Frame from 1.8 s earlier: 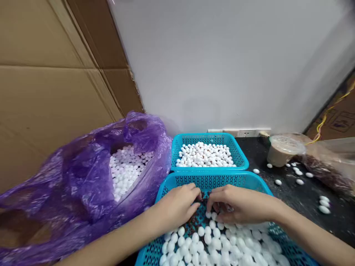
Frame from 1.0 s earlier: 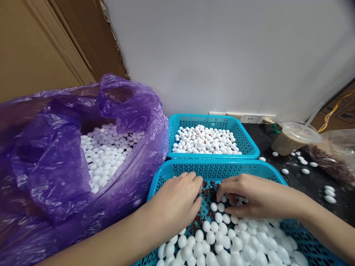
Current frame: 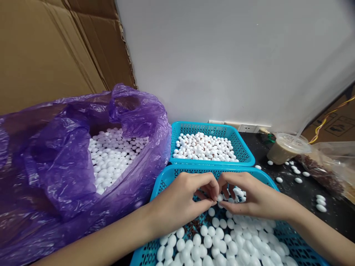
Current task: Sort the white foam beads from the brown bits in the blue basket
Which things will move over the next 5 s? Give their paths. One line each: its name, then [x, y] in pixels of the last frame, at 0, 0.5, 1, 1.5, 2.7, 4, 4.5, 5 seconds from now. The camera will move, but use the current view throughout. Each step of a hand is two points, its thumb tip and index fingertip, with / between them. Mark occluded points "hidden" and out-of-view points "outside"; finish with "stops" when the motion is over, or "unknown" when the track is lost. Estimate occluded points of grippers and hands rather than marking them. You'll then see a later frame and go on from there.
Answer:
white foam bead: [220, 197] [220, 183] [221, 183] [223, 185] [223, 197] hidden hidden hidden
left hand: [212, 201]/[221, 203] [218, 190]/[212, 188] [222, 192]/[210, 190] [222, 192]/[211, 193] [221, 199]/[212, 193] [210, 200]/[210, 203] [203, 207]/[209, 206] [203, 212]/[208, 214]
right hand: [225, 206]/[221, 200] [223, 189]/[217, 186] [227, 187]/[218, 181] [228, 189]/[219, 185] [229, 202]/[218, 197] [232, 161]/[227, 153] [223, 207]/[215, 207] [224, 215]/[212, 214]

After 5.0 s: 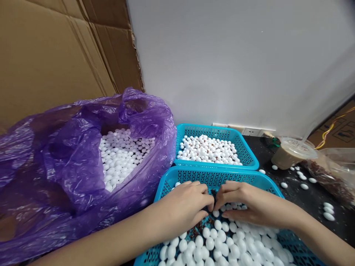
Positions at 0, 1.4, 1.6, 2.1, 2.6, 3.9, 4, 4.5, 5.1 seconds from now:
white foam bead: [216, 213] [223, 221] [221, 200] [224, 188] [225, 193] [223, 196] [223, 197] [223, 196] [224, 193]
left hand: [206, 212]/[211, 215] [213, 212]/[212, 214] [216, 204]/[215, 207] [218, 183]/[218, 185] [219, 179]/[215, 182] [226, 185]/[217, 185] [225, 185]/[216, 185] [227, 185]/[216, 187] [224, 183]/[226, 195]
right hand: [227, 216]/[215, 215] [229, 226]/[222, 224] [226, 205]/[223, 200] [227, 191]/[224, 187] [229, 202]/[226, 195] [231, 202]/[226, 201] [230, 202]/[226, 200] [230, 202]/[226, 202] [231, 200]/[227, 198]

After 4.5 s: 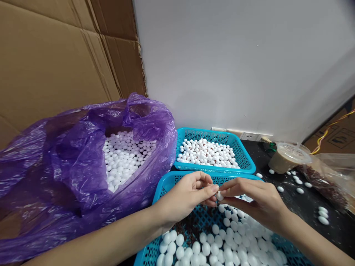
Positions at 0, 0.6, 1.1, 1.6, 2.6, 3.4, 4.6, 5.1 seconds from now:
white foam bead: [220, 196] [221, 194] [222, 192] [221, 193] [231, 163] hidden hidden hidden
left hand: [224, 186]/[214, 188] [221, 184]/[223, 196] [222, 183]/[226, 203] [224, 183]/[221, 199] [208, 167]/[214, 179] [202, 206]/[204, 203] [200, 209]/[206, 206] [200, 207]/[202, 205]
right hand: [227, 203]/[223, 202] [228, 201]/[224, 198] [229, 199]/[225, 197] [230, 199]/[223, 196] [237, 168]/[234, 163] [224, 212]/[219, 204] stops

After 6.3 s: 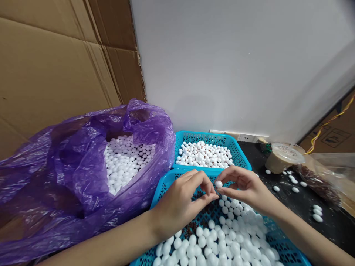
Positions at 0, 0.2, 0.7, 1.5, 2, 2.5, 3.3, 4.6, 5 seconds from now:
white foam bead: [219, 184] [220, 185] [219, 185] [218, 188] [220, 191] [219, 194] hidden hidden hidden
left hand: [214, 195]/[209, 196] [214, 195]/[206, 198] [215, 195]/[206, 200] [216, 197]/[208, 204] [216, 198]/[206, 204] [217, 199]/[206, 203] [217, 203]/[210, 203] [199, 202]/[207, 203] [197, 202]/[203, 207]
right hand: [222, 191]/[220, 185] [223, 193]/[220, 185] [224, 186]/[220, 184] [224, 190]/[224, 188] [226, 194]/[226, 192] [226, 199]/[227, 196] [232, 163]/[230, 157] [225, 193]/[219, 196] [226, 195]/[218, 197]

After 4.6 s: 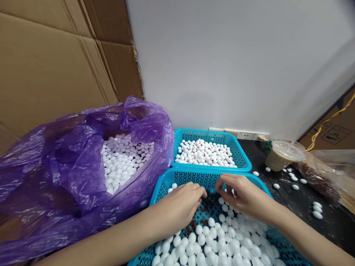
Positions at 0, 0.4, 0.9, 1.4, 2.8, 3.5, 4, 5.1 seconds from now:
white foam bead: [221, 201] [221, 201] [221, 201] [221, 201] [216, 203] [217, 179] [216, 181] [216, 183]
left hand: [198, 201]/[207, 202] [196, 200]/[203, 205] [198, 206]/[202, 209] [200, 206]/[200, 210] [198, 199]/[197, 206] [209, 184]/[209, 191] stops
right hand: [224, 191]/[218, 194] [225, 193]/[218, 196] [225, 193]/[217, 196] [225, 196]/[218, 198] [218, 207]/[215, 205] [220, 182]/[216, 178] [220, 184]/[215, 180] [220, 186]/[216, 184]

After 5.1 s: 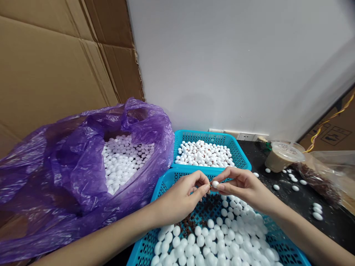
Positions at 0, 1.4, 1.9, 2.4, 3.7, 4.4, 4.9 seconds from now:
white foam bead: [215, 184] [215, 185] [214, 187] [215, 183] [218, 189] [220, 188] [221, 191]
left hand: [210, 185]/[209, 192] [210, 185]/[210, 192] [211, 186]/[210, 193] [211, 183]/[211, 189] [213, 189]/[212, 191] [212, 189]/[207, 195] [210, 194]/[203, 199]
right hand: [220, 187]/[216, 185] [219, 190]/[215, 187] [218, 191]/[215, 189] [219, 187]/[215, 184] [222, 192]/[221, 189] [223, 191]/[222, 187] [225, 196]/[224, 189]

